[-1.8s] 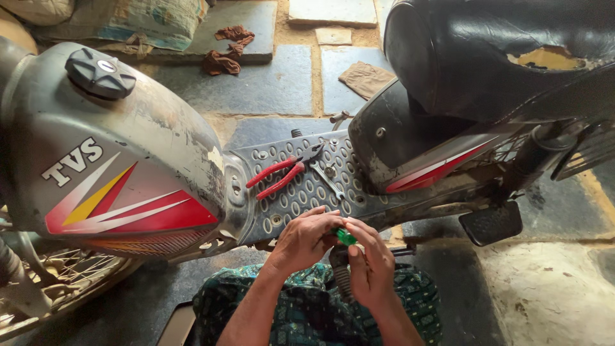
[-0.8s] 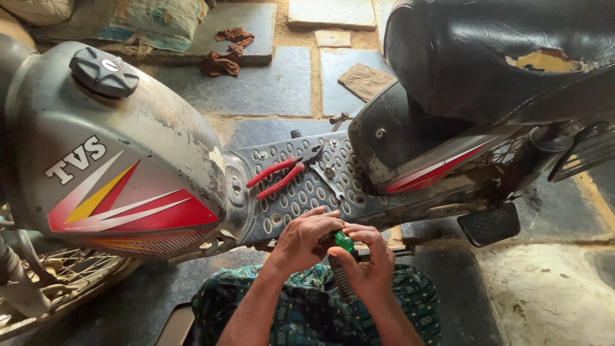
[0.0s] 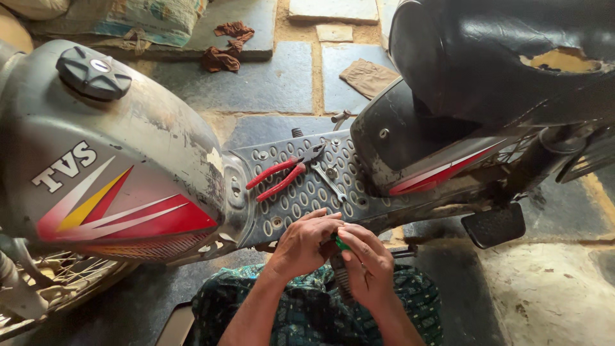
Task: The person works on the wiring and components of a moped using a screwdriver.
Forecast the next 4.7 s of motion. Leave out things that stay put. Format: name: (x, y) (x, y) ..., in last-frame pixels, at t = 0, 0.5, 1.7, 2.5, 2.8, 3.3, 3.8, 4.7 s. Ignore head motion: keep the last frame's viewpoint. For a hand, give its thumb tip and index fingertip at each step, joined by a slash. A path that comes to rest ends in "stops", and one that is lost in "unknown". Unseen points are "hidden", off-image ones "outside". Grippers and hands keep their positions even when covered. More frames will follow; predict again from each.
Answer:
right hand: (344, 248)/(341, 231) (330, 252)/(353, 238) (344, 251)/(356, 238) (342, 259)/(358, 239) (355, 254)/(354, 233) (349, 250)/(351, 235) (328, 281)/(340, 262) (329, 256)/(352, 238)

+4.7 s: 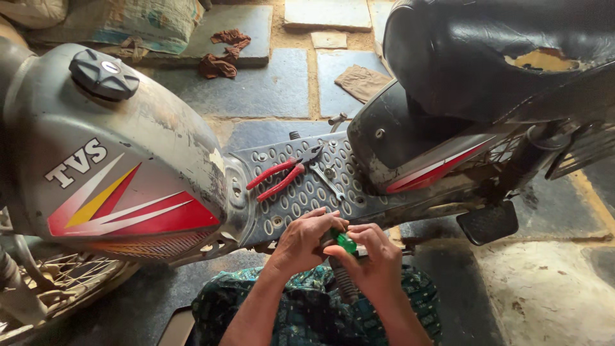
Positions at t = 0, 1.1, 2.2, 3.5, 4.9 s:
green-handled screwdriver: (344, 241) (348, 235) (348, 240) (351, 235) (360, 225)
left hand: (332, 247)/(342, 226) (341, 241)/(341, 219) (340, 244)/(344, 229) (341, 234)/(346, 222) (339, 221)/(348, 217)
right hand: (327, 250)/(350, 233) (346, 242)/(357, 227) (344, 249)/(359, 238) (353, 243)/(355, 225) (365, 232)/(374, 213)

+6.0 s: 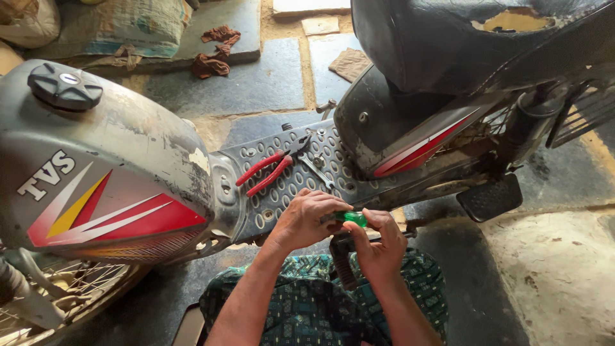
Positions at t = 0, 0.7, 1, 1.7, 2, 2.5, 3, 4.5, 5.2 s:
green-handled screwdriver: (350, 217) (351, 217) (359, 214) (349, 223) stops
right hand: (349, 224)/(364, 214) (358, 223)/(361, 208) (365, 217)/(372, 206) (347, 230)/(352, 212) (343, 231)/(353, 217) (346, 233)/(361, 223) (342, 237)/(358, 226) (345, 232)/(363, 225) (358, 234)/(361, 219)

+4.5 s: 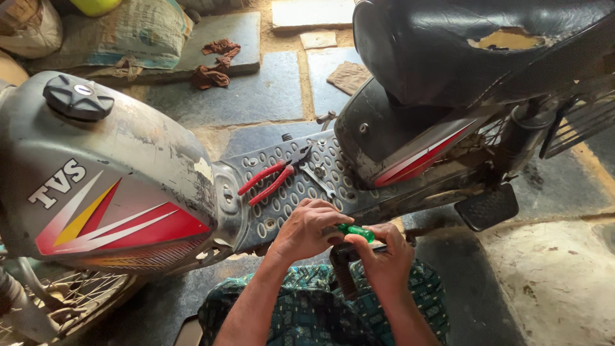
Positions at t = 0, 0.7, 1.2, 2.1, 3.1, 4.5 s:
right hand: (349, 238)/(367, 231) (362, 240)/(365, 225) (357, 239)/(362, 228) (363, 244)/(363, 224) (359, 232)/(384, 254) (361, 240)/(368, 226)

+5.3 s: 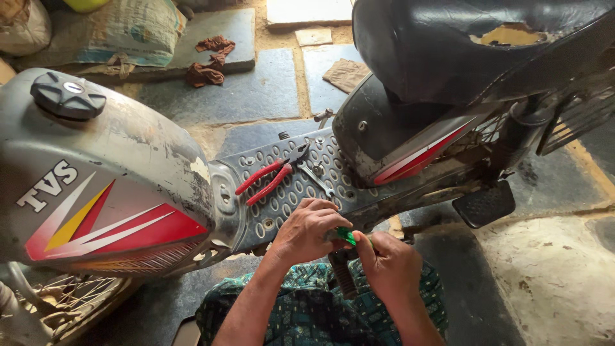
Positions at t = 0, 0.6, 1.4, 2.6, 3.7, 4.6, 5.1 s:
right hand: (356, 233)/(374, 252) (367, 241)/(372, 243) (364, 242)/(374, 230) (361, 241)/(373, 238) (350, 239)/(375, 259) (365, 248)/(355, 224) (354, 242)/(372, 239)

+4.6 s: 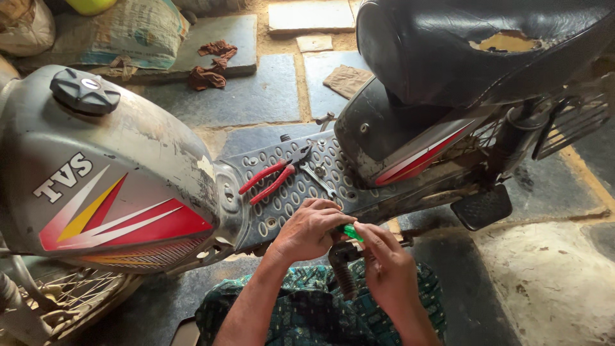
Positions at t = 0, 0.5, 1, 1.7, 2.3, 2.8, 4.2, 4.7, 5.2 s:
left hand: (342, 235)/(354, 218) (346, 247)/(352, 221) (348, 250)/(351, 226) (343, 236)/(352, 220) (342, 241)/(349, 223) (345, 248)/(346, 225) (346, 237)/(351, 222) (345, 248)/(343, 225) (345, 247)/(342, 228)
right hand: (366, 247)/(357, 223) (355, 241)/(373, 238) (351, 235)/(358, 238) (358, 241)/(372, 240) (358, 246)/(359, 225) (352, 240)/(379, 257) (357, 242)/(367, 223) (353, 238)/(369, 252) (358, 238)/(355, 240)

